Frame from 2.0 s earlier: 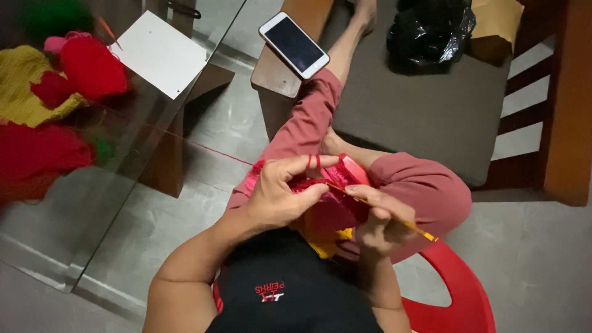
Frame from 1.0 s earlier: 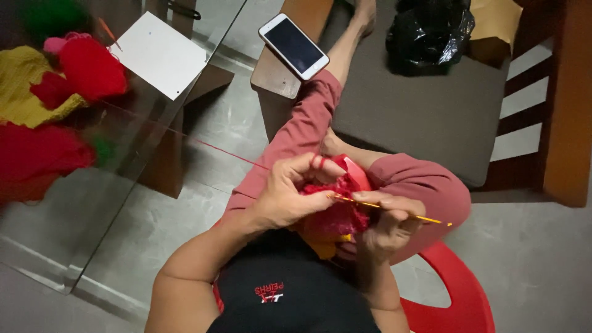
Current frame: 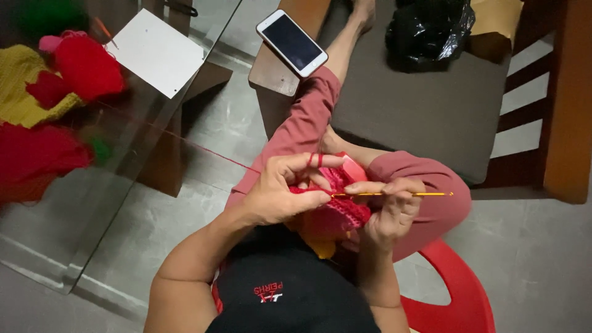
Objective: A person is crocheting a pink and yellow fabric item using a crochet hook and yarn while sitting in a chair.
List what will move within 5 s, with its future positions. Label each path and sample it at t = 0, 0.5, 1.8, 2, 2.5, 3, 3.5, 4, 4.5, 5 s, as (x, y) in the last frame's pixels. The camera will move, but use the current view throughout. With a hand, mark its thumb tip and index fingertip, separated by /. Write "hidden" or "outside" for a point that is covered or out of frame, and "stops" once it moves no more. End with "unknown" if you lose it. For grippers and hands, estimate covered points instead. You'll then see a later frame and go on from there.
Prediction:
gold crochet hook: (392, 194) (353, 199) (389, 201) (386, 208) (358, 200) (381, 207) (392, 207) (375, 208) (371, 200) (395, 207)
pink, red and yellow crocheted fabric: (333, 209) (332, 202) (334, 209) (334, 205) (325, 196) (330, 204) (328, 207) (330, 200) (330, 205) (326, 207)
left hand: (332, 198)/(342, 158) (342, 197)/(335, 143) (316, 208)/(345, 174) (352, 218)/(335, 133) (347, 201)/(332, 152) (336, 201)/(334, 142) (327, 191)/(334, 150) (344, 199)/(335, 149) (346, 200)/(347, 147) (331, 193)/(345, 156)
right hand: (407, 197)/(390, 190) (336, 208)/(343, 209) (407, 203)/(385, 197) (403, 215)/(382, 202) (343, 204)/(351, 201) (381, 208)/(375, 198) (414, 212)/(390, 205) (355, 199)/(354, 189) (370, 209)/(362, 190) (403, 217)/(385, 204)

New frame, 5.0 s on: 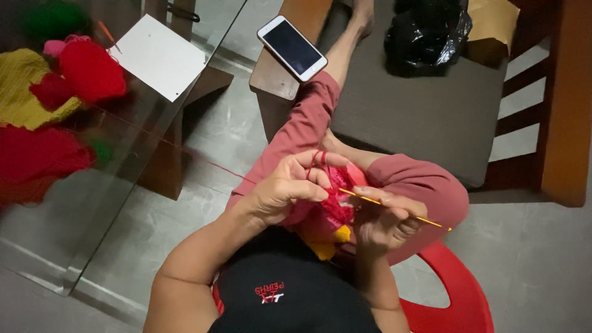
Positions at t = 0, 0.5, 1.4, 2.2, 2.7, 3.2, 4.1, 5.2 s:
gold crochet hook: (394, 209) (390, 197) (382, 190) (365, 191) (361, 193) (364, 186) (387, 199) (384, 190)
left hand: (331, 195)/(345, 158) (339, 189)/(349, 153) (350, 198)/(350, 146) (341, 187)/(334, 139) (345, 187)/(334, 141) (346, 187)/(321, 126) (329, 195)/(331, 142) (337, 201)/(333, 144)
right hand: (402, 219)/(384, 206) (411, 204)/(387, 196) (403, 193)/(380, 187) (373, 197)/(365, 187) (368, 189)/(368, 183) (391, 198)/(378, 187) (410, 205)/(389, 197) (401, 189)/(385, 185)

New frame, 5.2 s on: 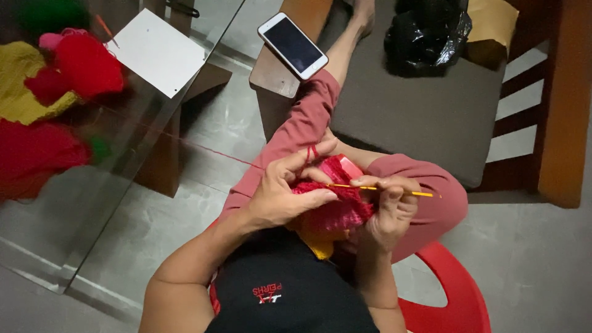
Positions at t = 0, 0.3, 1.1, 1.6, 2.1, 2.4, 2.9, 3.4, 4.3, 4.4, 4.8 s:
gold crochet hook: (383, 190) (385, 195) (367, 218) (382, 227) (406, 215) (415, 189) (452, 163) (452, 150) (415, 171) (406, 176) (393, 183)
pink, red and yellow crocheted fabric: (331, 205) (332, 205) (328, 212) (329, 212) (332, 218) (346, 205) (362, 193) (355, 190) (349, 200) (346, 202) (343, 210)
left hand: (336, 200)/(333, 143) (333, 199)/(337, 146) (344, 184)/(347, 149) (346, 213)/(349, 156) (351, 201)/(364, 160) (381, 184)/(381, 114) (409, 161)/(421, 93) (396, 146)/(415, 98) (382, 181)/(394, 110) (375, 186)/(384, 117) (368, 184)/(365, 113)
right hand: (400, 189)/(384, 185) (404, 194)/(386, 189) (357, 209)/(355, 200) (395, 251)/(388, 228) (428, 226)/(402, 211) (416, 178)/(403, 175) (473, 178)/(451, 162) (474, 153)/(453, 148) (418, 177)/(403, 163) (406, 183)/(395, 168) (393, 179)/(384, 174)

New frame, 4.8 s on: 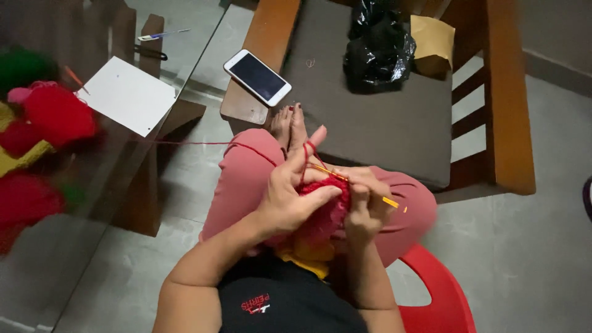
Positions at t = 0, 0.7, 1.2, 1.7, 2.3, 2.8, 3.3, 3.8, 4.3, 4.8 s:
gold crochet hook: (359, 187) (374, 197) (376, 202) (355, 181) (364, 182) (373, 195) (369, 201) (376, 190) (374, 202) (357, 184)
pink, red and yellow crocheted fabric: (316, 218) (304, 219) (304, 223) (313, 220) (309, 222) (301, 224) (300, 224) (304, 224) (299, 227) (311, 222)
left hand: (336, 190)/(324, 127) (319, 194)/(322, 147) (317, 210)/(330, 161) (334, 192)/(323, 139) (329, 199)/(313, 134) (317, 195)/(316, 142) (311, 197)/(324, 159) (325, 198)/(323, 150) (310, 202)/(331, 165) (331, 190)/(322, 140)
right hand: (358, 183)/(350, 180) (387, 204)/(370, 194) (386, 208)/(374, 198) (372, 178)/(355, 178) (385, 183)/(369, 180) (393, 201)/(376, 194) (387, 210)/(372, 199) (390, 192)/(378, 188) (390, 210)/(375, 199) (372, 183)/(359, 182)

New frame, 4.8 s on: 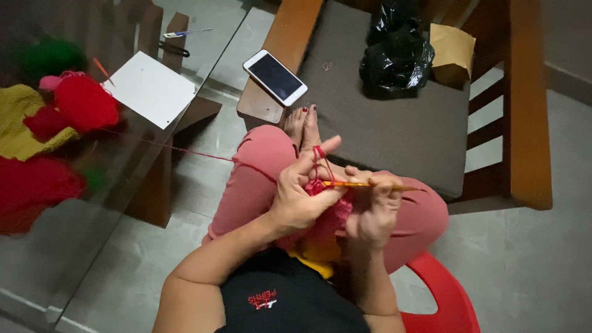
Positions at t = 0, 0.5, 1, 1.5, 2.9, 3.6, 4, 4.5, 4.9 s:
gold crochet hook: (370, 186) (376, 182) (378, 197) (383, 193) (376, 198) (343, 200) (380, 218) (354, 209) (365, 213)
pink, red and yellow crocheted fabric: (322, 220) (319, 219) (308, 225) (313, 225) (320, 213) (317, 221) stops
left hand: (344, 190)/(338, 139) (339, 189)/(333, 140) (320, 193)/(339, 161) (332, 205)/(345, 165) (320, 198)/(318, 145) (335, 205)/(328, 147) (323, 196)/(326, 159) (334, 200)/(318, 147) (326, 210)/(323, 145)
right hand: (386, 185)/(372, 184) (392, 182)/(380, 180) (396, 206)/(381, 197) (404, 195)/(389, 190) (393, 200)/(376, 193) (336, 216)/(346, 209) (404, 230)/(387, 216) (355, 216)/(353, 209) (373, 219)/(360, 208)

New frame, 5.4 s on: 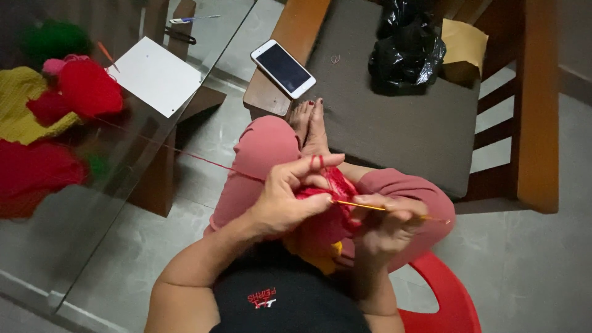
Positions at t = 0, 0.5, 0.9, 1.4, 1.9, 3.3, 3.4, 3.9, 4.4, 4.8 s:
gold crochet hook: (389, 211) (351, 197) (367, 207) (385, 212) (371, 196) (313, 138) (315, 141) (315, 129) (322, 139) (338, 161)
pink, red and yellow crocheted fabric: (324, 218) (327, 214) (326, 219) (318, 217) (323, 221) (297, 123) (292, 126) (282, 119) (284, 120) (284, 141)
left hand: (332, 200)/(339, 156) (342, 208)/(334, 141) (339, 206)/(337, 146) (333, 195)/(339, 147) (339, 199)/(349, 170) (280, 126)/(287, 126) (282, 128)/(290, 130) (288, 119)/(294, 124) (290, 129)/(296, 132) (299, 144)/(307, 140)
right hand: (403, 220)/(388, 209) (343, 215)/(351, 208) (340, 232)/(348, 194) (394, 219)/(385, 206) (382, 198)/(371, 196) (318, 81)/(324, 89) (313, 81)/(320, 90) (322, 58)/(287, 73) (324, 64)/(285, 74) (298, 85)/(302, 74)

